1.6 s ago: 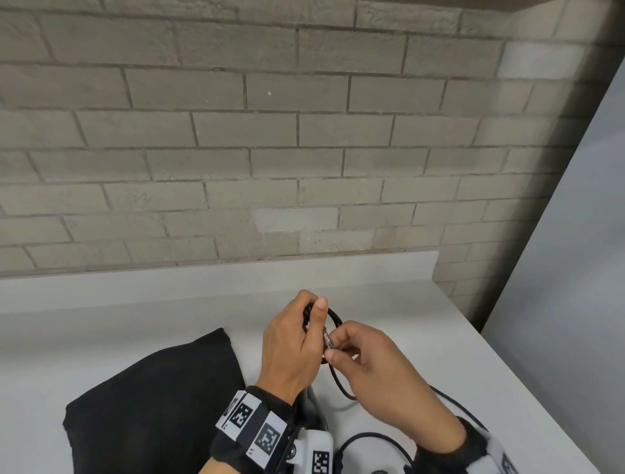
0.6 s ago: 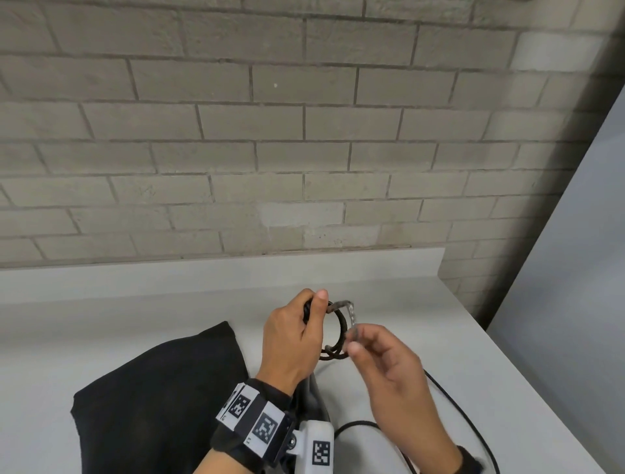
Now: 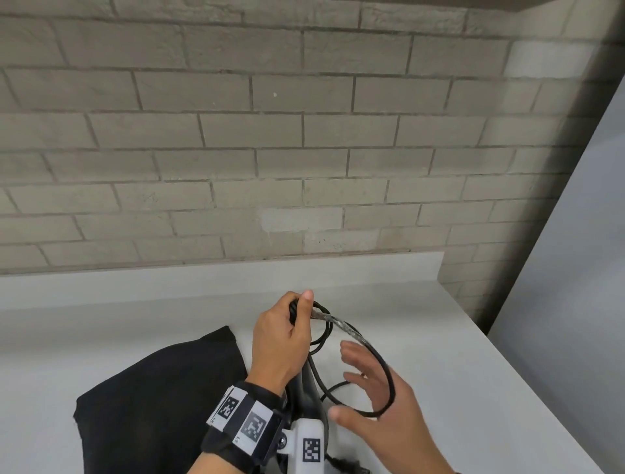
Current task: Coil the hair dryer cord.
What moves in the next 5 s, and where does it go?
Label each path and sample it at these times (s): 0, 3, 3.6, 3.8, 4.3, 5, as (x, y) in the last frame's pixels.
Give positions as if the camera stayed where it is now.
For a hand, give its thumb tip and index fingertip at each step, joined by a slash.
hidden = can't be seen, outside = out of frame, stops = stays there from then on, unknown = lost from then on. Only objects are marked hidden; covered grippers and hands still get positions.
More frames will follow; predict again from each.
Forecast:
left hand: (309, 293)/(310, 318) (308, 294)/(310, 307) (323, 295)/(321, 306) (320, 291)/(320, 308) (316, 295)/(317, 312) (308, 291)/(310, 314)
right hand: (328, 410)/(342, 353) (390, 445)/(398, 454) (314, 398)/(306, 397) (331, 391)/(324, 398) (428, 416)/(443, 437) (354, 371)/(356, 354)

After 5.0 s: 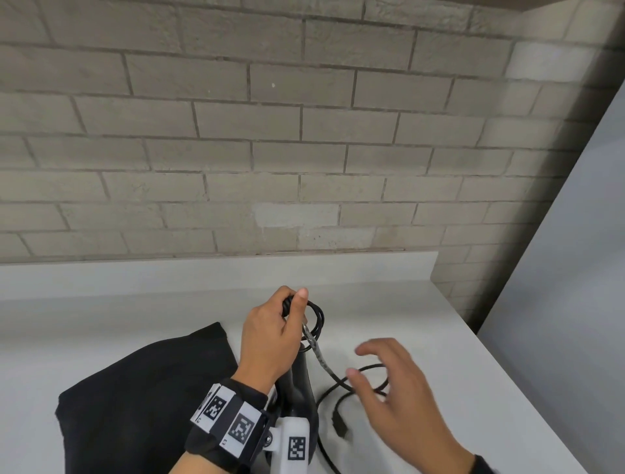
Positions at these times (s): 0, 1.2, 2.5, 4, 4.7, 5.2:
black hair dryer with cord: (297, 393) (305, 380) (297, 378) (301, 391) stops
left hand: (304, 290)/(304, 313) (319, 303)/(309, 318) (294, 295)/(300, 287) (312, 298)/(316, 293) (318, 302)/(319, 295) (325, 313)/(318, 290)
right hand: (348, 372)/(351, 355) (323, 283)/(317, 279) (301, 327)/(311, 304) (313, 311)/(308, 324) (346, 308)/(332, 327) (360, 328)/(340, 338)

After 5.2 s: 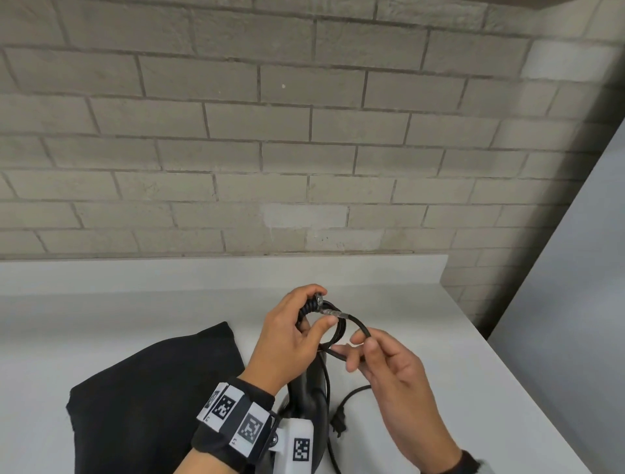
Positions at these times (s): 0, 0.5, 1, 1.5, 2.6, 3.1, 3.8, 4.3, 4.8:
black hair dryer with cord: (308, 393) (305, 393) (308, 395) (309, 392) (307, 390) (309, 387) (323, 391) (327, 388) (331, 391)
left hand: (332, 316)/(326, 292) (327, 313)/(319, 292) (339, 314)/(329, 293) (331, 313)/(319, 291) (320, 304)/(309, 289) (322, 305)/(312, 290) (358, 314)/(349, 296) (368, 322)/(359, 299) (373, 324)/(363, 297)
right hand: (368, 332)/(347, 342) (400, 362)/(409, 368) (452, 425)/(451, 442) (447, 456)/outside unknown

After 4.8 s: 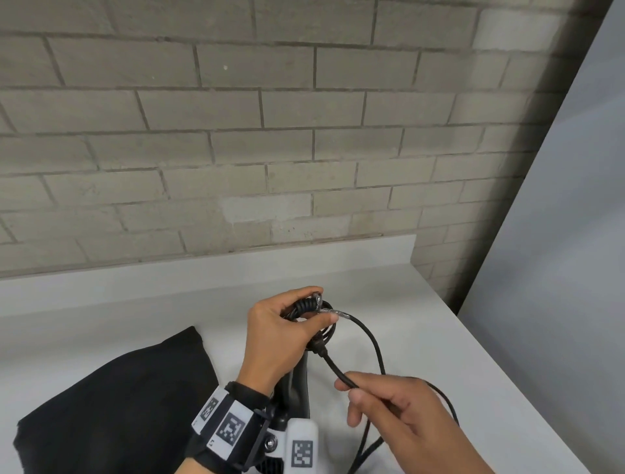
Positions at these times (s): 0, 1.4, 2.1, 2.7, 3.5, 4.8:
black hair dryer with cord: (293, 393) (285, 394) (285, 391) (296, 404) (301, 402) (306, 388)
left hand: (336, 316)/(324, 290) (323, 321)/(310, 300) (302, 322)/(298, 315) (290, 320)/(288, 314) (304, 322)/(299, 310) (281, 296)/(282, 297)
right hand: (349, 393)/(331, 399) (329, 307)/(328, 308) (306, 297)/(295, 300) (287, 334)/(283, 335) (291, 339)/(293, 339) (291, 308)/(306, 326)

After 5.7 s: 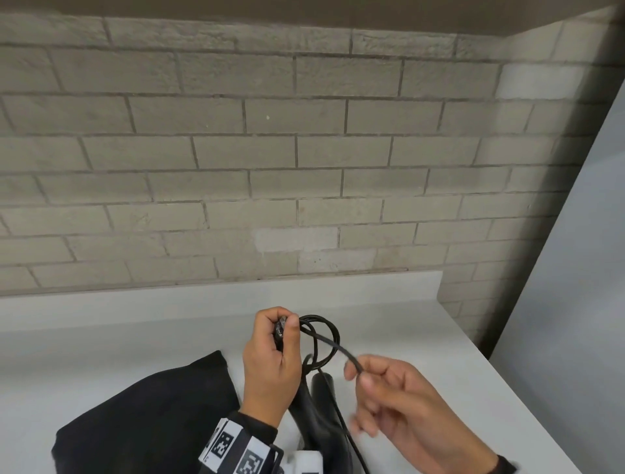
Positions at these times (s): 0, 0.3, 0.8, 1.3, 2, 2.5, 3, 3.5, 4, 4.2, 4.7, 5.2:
black hair dryer with cord: (319, 422) (322, 422) (314, 431) (298, 425) (277, 430) (269, 422) (266, 421) (274, 434) (266, 429) (272, 433) (276, 424) (267, 431)
left hand: (295, 319)/(296, 322) (287, 318)/(289, 322) (263, 328)/(264, 331) (275, 320)/(271, 323) (301, 318)/(295, 320) (284, 316)/(278, 316) (275, 314)/(271, 317) (286, 324)/(280, 320) (281, 322)/(277, 322) (288, 325)/(280, 321) (293, 330)/(279, 323) (287, 333)/(275, 320)
right hand: (349, 388)/(346, 387) (386, 436)/(408, 426) unknown

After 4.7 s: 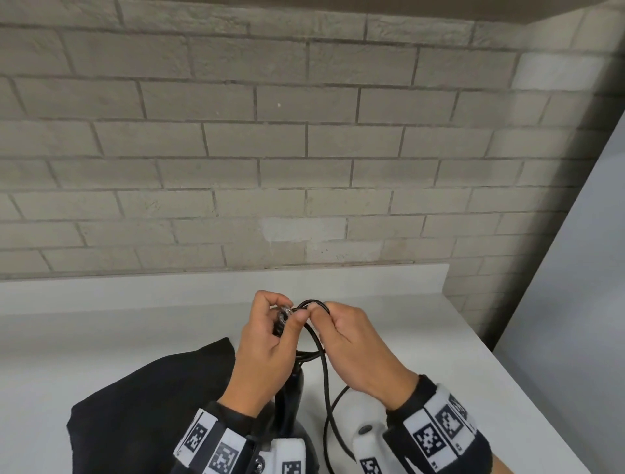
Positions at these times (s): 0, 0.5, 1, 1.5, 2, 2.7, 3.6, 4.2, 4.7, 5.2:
black hair dryer with cord: (288, 406) (279, 413) (287, 417) (288, 441) (290, 441) (303, 420) (302, 424) (287, 425) hidden hidden
left hand: (306, 315)/(291, 309) (299, 318)/(287, 306) (308, 327)/(306, 312) (327, 342)/(320, 327) (314, 340)/(306, 328) (306, 322)/(309, 323) (301, 313)/(305, 317) (281, 305)/(288, 306) unknown
right hand: (310, 302)/(319, 339) (306, 365)/(324, 346) (347, 292)/(342, 296) (328, 294)/(323, 294) (316, 353)/(322, 355) (320, 363)/(332, 332) (325, 347)/(329, 363) (368, 434)/(363, 428) unknown

